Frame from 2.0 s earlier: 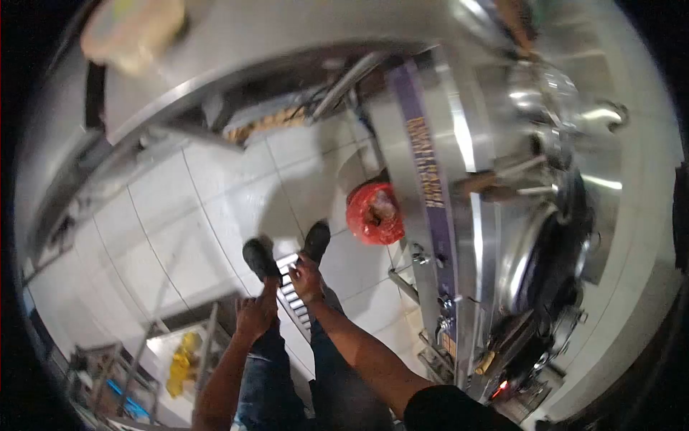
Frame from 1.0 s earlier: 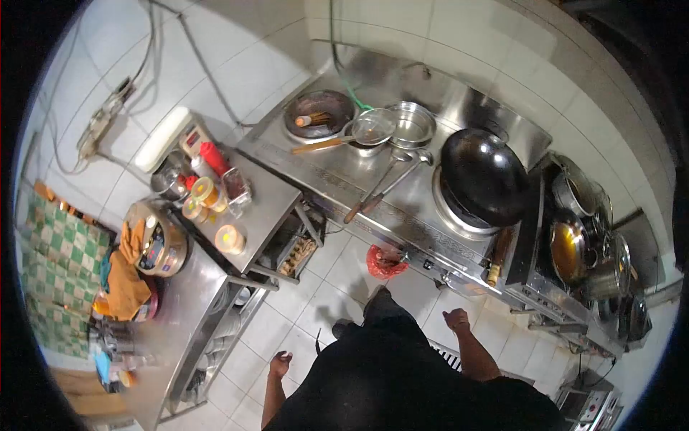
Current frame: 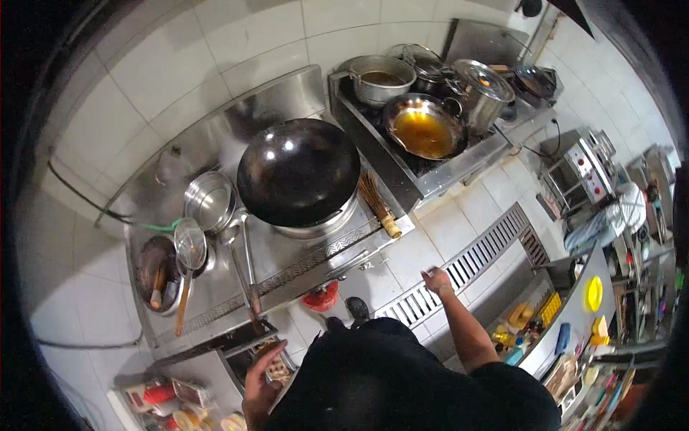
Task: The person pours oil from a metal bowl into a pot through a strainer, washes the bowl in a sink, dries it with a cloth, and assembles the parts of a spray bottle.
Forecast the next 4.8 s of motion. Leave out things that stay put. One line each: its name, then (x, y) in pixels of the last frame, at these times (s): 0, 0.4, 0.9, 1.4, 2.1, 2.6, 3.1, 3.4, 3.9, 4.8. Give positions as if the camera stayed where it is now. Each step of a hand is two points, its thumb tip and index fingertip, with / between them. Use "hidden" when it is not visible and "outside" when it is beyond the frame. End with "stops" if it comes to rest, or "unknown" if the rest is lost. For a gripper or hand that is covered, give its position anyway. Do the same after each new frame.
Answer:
blue cloth: (563, 337) (563, 337) (563, 337) (563, 337) (563, 337) (564, 335) (566, 305) (597, 226) (572, 214) (490, 76)
left hand: (281, 375)/(279, 347) (291, 398)/(323, 348) (304, 410)/(362, 375) (409, 406)/(458, 364) (536, 330)/(543, 310) (565, 251)/(560, 238) (584, 227)/(574, 223) (594, 217)/(587, 222) (572, 207)/(573, 213) (492, 80)/(484, 74)
right hand: (421, 274)/(429, 274) (441, 383)/(446, 387) (438, 385)/(437, 391) (450, 376)/(450, 382) (549, 341)/(561, 339) (564, 336)/(562, 337) (573, 305)/(572, 309) (602, 233)/(600, 231) (581, 221)/(579, 212) (550, 229)/(550, 230)

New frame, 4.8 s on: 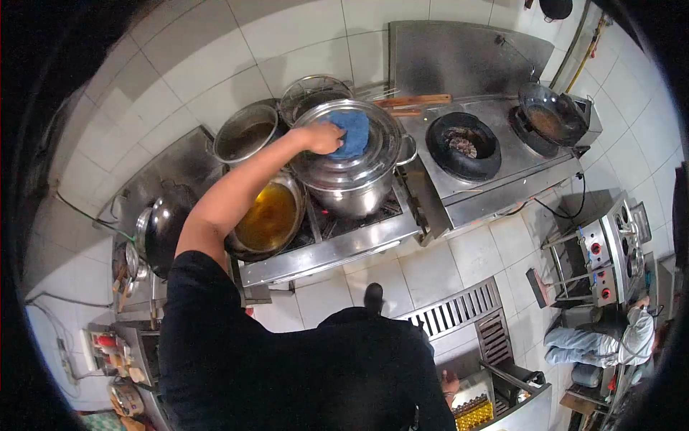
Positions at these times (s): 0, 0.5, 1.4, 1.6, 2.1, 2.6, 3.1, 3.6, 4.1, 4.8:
blue cloth: (349, 134) (344, 138) (316, 100) (333, 130) (339, 143) (342, 136) (287, 228) (330, 269) (377, 295) (398, 240)
steel stockpot lid: (346, 144) (344, 143) (322, 100) (338, 135) (340, 146) stops
left hand: (340, 145)/(341, 131) (345, 151)/(348, 129) (322, 106)/(330, 79) (336, 138)/(346, 113) (341, 152)/(352, 129) (346, 128)/(347, 117) (269, 207)/(284, 206) (315, 264)/(327, 256) (357, 302)/(364, 289) (390, 238)/(390, 229)
right hand: (442, 370)/(445, 369) (455, 350)/(457, 351) (468, 335)/(471, 336) (469, 335)/(471, 336) (468, 338)/(470, 340) (465, 337)/(468, 339) (468, 321)/(471, 319) (451, 122)/(459, 99) (423, 100)/(423, 107) (430, 101)/(429, 107)

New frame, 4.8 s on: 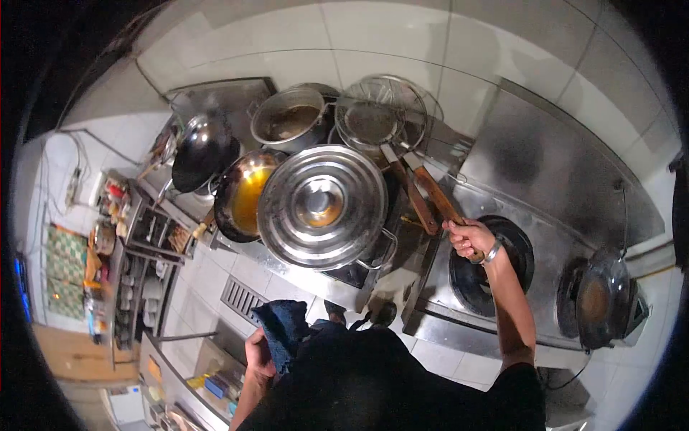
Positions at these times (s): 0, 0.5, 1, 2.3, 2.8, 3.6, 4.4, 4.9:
blue cloth: (282, 329) (423, 279) (431, 171) (452, 189) (503, 255) (203, 269) (126, 320) (118, 253)
pair of wooden-handled mesh strainers: (382, 115) (464, 169) (530, 254) (556, 255) (557, 269) (403, 214) (161, 188) (171, 198)
large steel bowl: (369, 127) (369, 127) (369, 127) (433, 159) (517, 206) (236, 189) (138, 276) (150, 217)
left hand: (263, 326)/(279, 318) (399, 249)/(431, 248) (419, 165)/(424, 155) (441, 179)/(440, 181) (489, 235)/(489, 237) (185, 241)/(183, 245) (120, 308)/(120, 308) (115, 240)/(118, 241)
right hand: (453, 223)/(447, 228) (486, 327)/(483, 322) (474, 387)/(473, 383) (492, 389)/(490, 382) (506, 382)/(500, 388) (526, 388)/(510, 403) (192, 310)/(185, 307) (196, 312)/(201, 306)

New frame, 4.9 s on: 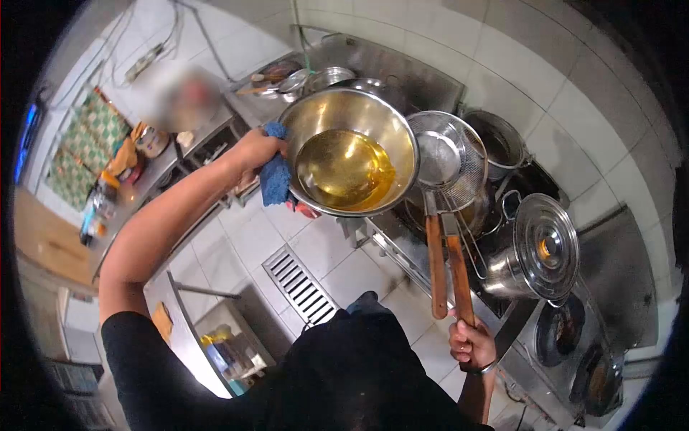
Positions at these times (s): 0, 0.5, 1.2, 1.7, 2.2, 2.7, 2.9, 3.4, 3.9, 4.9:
blue cloth: (276, 172) (368, 106) (453, 100) (466, 113) (455, 106) (418, 90) (395, 100) (373, 147) (298, 169) (200, 222)
pair of wooden-handled mesh strainers: (444, 159) (463, 166) (464, 169) (456, 164) (452, 161) (442, 158) (439, 157) (426, 143) (381, 127) (308, 110)
large steel bowl: (348, 152) (420, 124) (459, 134) (466, 138) (465, 130) (447, 120) (435, 114) (400, 107) (318, 118) (197, 181)
left hand: (287, 151)/(287, 153) (386, 93)/(378, 91) (449, 108)/(446, 104) (448, 122)/(453, 107) (438, 122)/(447, 98) (417, 106)/(412, 99) (396, 107)/(390, 110) (366, 133)/(364, 136) (296, 154)/(297, 156) (195, 215)/(196, 216)
right hand: (464, 323)/(453, 314) (434, 319)/(430, 312) (416, 307)/(414, 301) (422, 301)/(417, 294) (429, 302)/(425, 293) (433, 301)/(426, 294) (433, 302)/(426, 295) (437, 294)/(430, 289) (422, 287)/(413, 279) (362, 226)/(350, 216)

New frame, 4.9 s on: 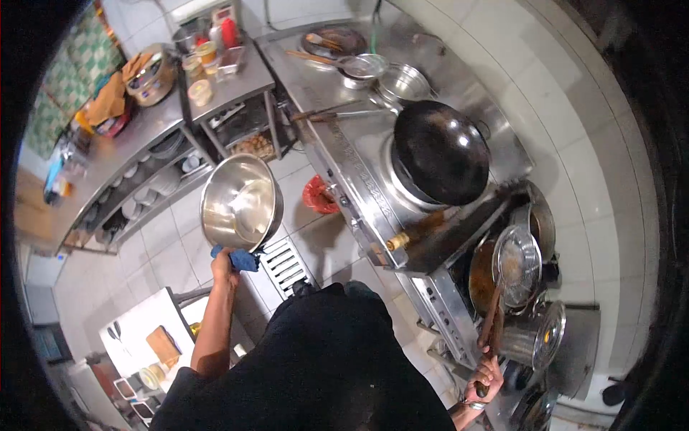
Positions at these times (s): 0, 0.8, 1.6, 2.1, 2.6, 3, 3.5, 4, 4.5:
blue cloth: (239, 259) (216, 312) (240, 332) (249, 337) (252, 344) (251, 338) (271, 363) (301, 410) (315, 427)
pair of wooden-handled mesh strainers: (517, 265) (404, 39) (353, 45) (352, 46) (354, 49) (353, 51) (353, 51) (353, 51) hidden
large steel bowl: (241, 203) (179, 269) (193, 304) (201, 310) (204, 317) (201, 321) (220, 359) (256, 416) outside
left hand: (230, 247)/(231, 247) (201, 309)/(204, 308) (226, 334)/(227, 332) (235, 340)/(236, 337) (238, 345)/(238, 341) (238, 344)/(238, 345) (260, 373)/(260, 374) (296, 420)/(296, 420) outside
right hand: (498, 359)/(490, 348) (425, 111)/(412, 106) (347, 91)/(342, 95) (342, 108)/(341, 117) (344, 130)/(349, 137) (340, 132)/(351, 119) (295, 131)/(313, 111) (221, 331)/(218, 324) (240, 425)/(245, 422)

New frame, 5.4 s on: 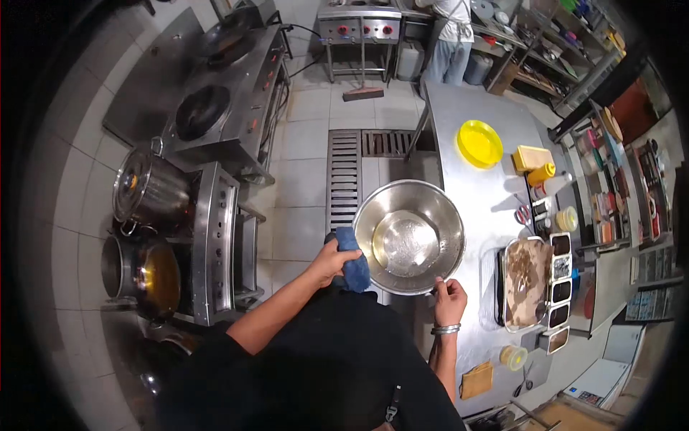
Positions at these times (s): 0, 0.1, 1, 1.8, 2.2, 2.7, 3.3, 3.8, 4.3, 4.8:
blue cloth: (353, 263) (346, 244) (266, 143) (304, 55) (330, 24) (354, 6) outside outside outside outside
large steel bowl: (408, 237) (398, 219) (286, 114) (319, 41) (345, 12) (370, 2) outside outside outside outside
left hand: (358, 253)/(358, 248) (350, 235)/(351, 231) (263, 136)/(261, 132) (301, 50)/(299, 51) (327, 21)/(325, 22) (353, 3)/(351, 3) outside outside outside outside
right hand: (439, 278)/(440, 292) (432, 257)/(434, 270) (405, 128)/(407, 129) (424, 66)/(429, 66) (431, 69)/(435, 69) (438, 43)/(442, 44) (449, 26)/(451, 27) outside outside outside

